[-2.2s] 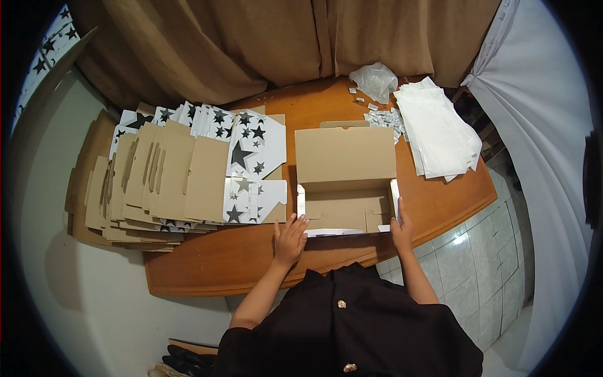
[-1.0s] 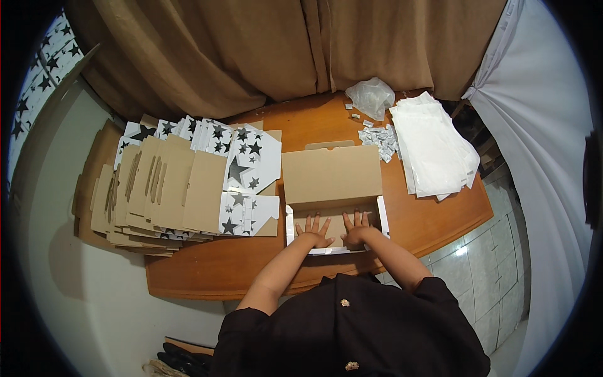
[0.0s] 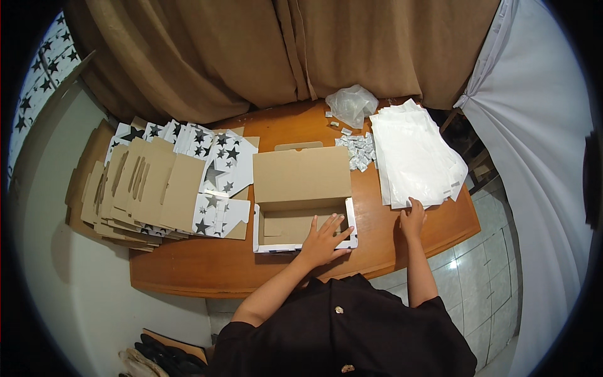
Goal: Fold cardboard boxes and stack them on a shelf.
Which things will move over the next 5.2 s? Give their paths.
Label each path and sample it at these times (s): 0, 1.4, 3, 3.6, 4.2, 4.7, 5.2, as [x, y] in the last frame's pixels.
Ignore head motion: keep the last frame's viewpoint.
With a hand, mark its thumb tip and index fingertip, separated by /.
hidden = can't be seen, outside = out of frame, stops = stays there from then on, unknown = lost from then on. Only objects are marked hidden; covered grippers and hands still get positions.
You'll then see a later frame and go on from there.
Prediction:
star-patterned cardboard shoebox: [303, 202] [299, 195] [299, 195] [299, 195] [261, 187] [301, 187] [302, 190]
white tissue paper sheet: [416, 156] [415, 167] [329, 177] [300, 205] [308, 208] [308, 225] [307, 210]
left hand: [348, 251]/[351, 227] [373, 211]/[379, 194] [265, 154]/[264, 154] [258, 179]/[246, 172] [319, 226]/[326, 209] [317, 229]/[323, 216] [307, 229]/[308, 229]
right hand: [403, 212]/[409, 201] [407, 219]/[396, 211] [381, 179]/[376, 182] [333, 196]/[338, 197] [345, 194]/[353, 186] [345, 206]/[348, 200] [352, 212]/[354, 208]

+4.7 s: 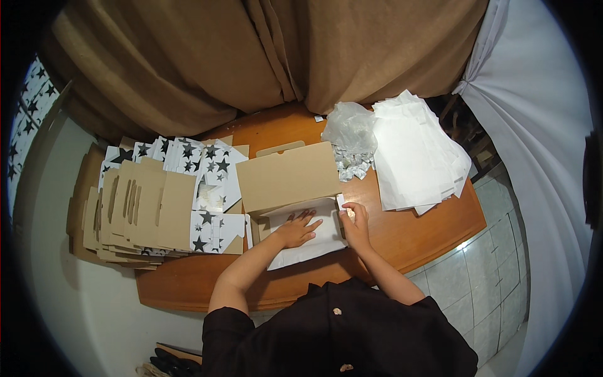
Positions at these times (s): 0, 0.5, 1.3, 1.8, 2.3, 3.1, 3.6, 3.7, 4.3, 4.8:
star-patterned cardboard shoebox: [292, 200] [294, 202] [292, 203] [294, 203] [294, 203] [294, 203] [294, 204] [294, 204] [297, 199] [306, 204]
small silica gel packet: hidden hidden hidden [359, 176] [358, 187] [309, 220] [299, 243] stops
left hand: [315, 237]/[321, 222] [302, 243]/[305, 240] [298, 254]/[298, 252] [299, 226]/[297, 222] [290, 219]/[293, 204] [299, 241]/[298, 230] [268, 254]/[254, 238] [274, 261]/[259, 242] [291, 260]/[285, 253] [272, 232]/[247, 217]
right hand: [341, 215]/[344, 208] [349, 220]/[351, 215] [362, 182]/[366, 174] [363, 181]/[369, 180] [362, 194]/[368, 194] [323, 217]/[325, 215] [324, 201]/[333, 179] [328, 200]/[339, 179] [336, 226]/[338, 197] [349, 236]/[350, 202]

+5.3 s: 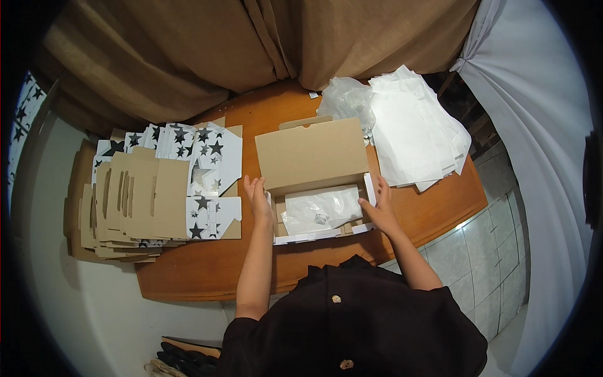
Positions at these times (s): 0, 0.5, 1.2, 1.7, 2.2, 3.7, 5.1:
star-patterned cardboard shoebox: [316, 182] [319, 204] [317, 202] [315, 200] [317, 197] [324, 190] [305, 210]
left hand: [262, 179]/[246, 178] [241, 200]/[254, 182] [296, 230]/[252, 209] [319, 237]/[312, 231] [315, 243]/[311, 237] [314, 227]/[318, 215] [298, 238]/[282, 231]
right hand: [359, 201]/[379, 174] [382, 191]/[393, 169] [347, 223]/[382, 188] [347, 220]/[368, 199] [348, 224]/[357, 209] [337, 224]/[334, 215] [349, 224]/[353, 209]

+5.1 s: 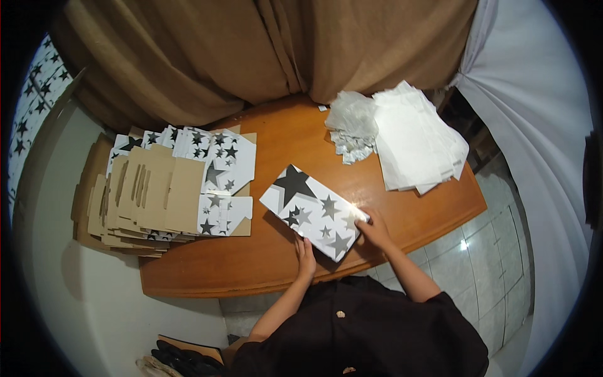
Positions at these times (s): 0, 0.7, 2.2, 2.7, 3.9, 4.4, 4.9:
star-patterned cardboard shoebox: [315, 212] [170, 261] hidden hidden hidden hidden hidden
left hand: [307, 237]/[291, 231] [187, 358]/[172, 296] unknown
right hand: [356, 224]/[359, 210] [266, 309]/[271, 258] unknown

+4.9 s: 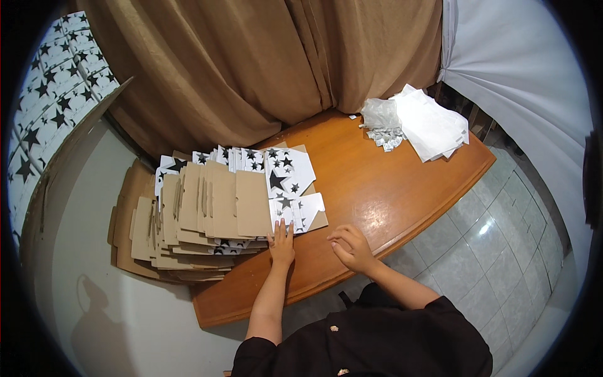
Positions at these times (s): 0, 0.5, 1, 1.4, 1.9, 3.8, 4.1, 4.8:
star-patterned cardboard shoebox: [270, 198] [264, 205] [271, 202] [317, 165] [374, 200] [378, 239] [373, 225] [372, 220]
left hand: [287, 244]/[291, 224] [296, 234]/[299, 224] [300, 201]/[301, 192] [294, 173]/[295, 175] [314, 205]/[324, 191] [347, 199]/[355, 197] [329, 198]/[330, 197] [356, 198]/[355, 189]
right hand: [336, 242]/[334, 238] [381, 221]/[379, 218] [411, 189]/[408, 186] [432, 167]/[428, 162] [448, 154]/[435, 156] [427, 188]/[421, 190] [422, 177]/[420, 178] [417, 179]/[413, 165]

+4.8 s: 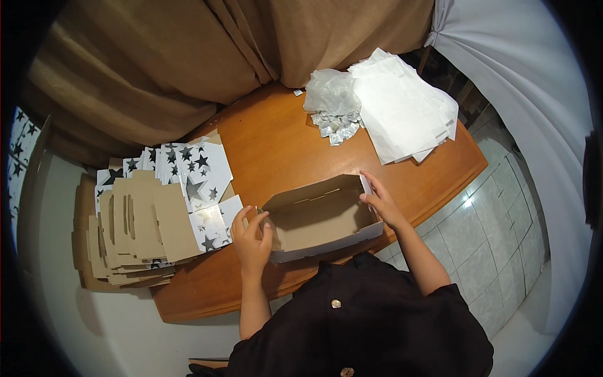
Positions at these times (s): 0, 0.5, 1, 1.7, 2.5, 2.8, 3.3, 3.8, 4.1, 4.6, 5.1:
star-patterned cardboard shoebox: [318, 219] [318, 215] [322, 216] [320, 217] [317, 219] [319, 218] [320, 216] [296, 199] [317, 187] [318, 193] [320, 192]
left hand: [268, 228]/[268, 216] [279, 240]/[246, 206] [279, 234]/[251, 208] [302, 242]/[294, 220] [283, 228]/[263, 213] [293, 222]/[269, 200] [253, 212]/[262, 220] [233, 227]/[227, 211] [293, 250]/[270, 225] [296, 253]/[277, 233] [295, 255]/[283, 234]
right hand: [361, 198]/[362, 174] [390, 175]/[374, 168] [393, 177]/[376, 167] [360, 194]/[361, 174] [348, 201]/[355, 191] [343, 201]/[355, 171] [368, 172]/[366, 184] [387, 169]/[376, 175] [378, 201]/[379, 195] [377, 212]/[377, 188] [348, 247]/[348, 241]

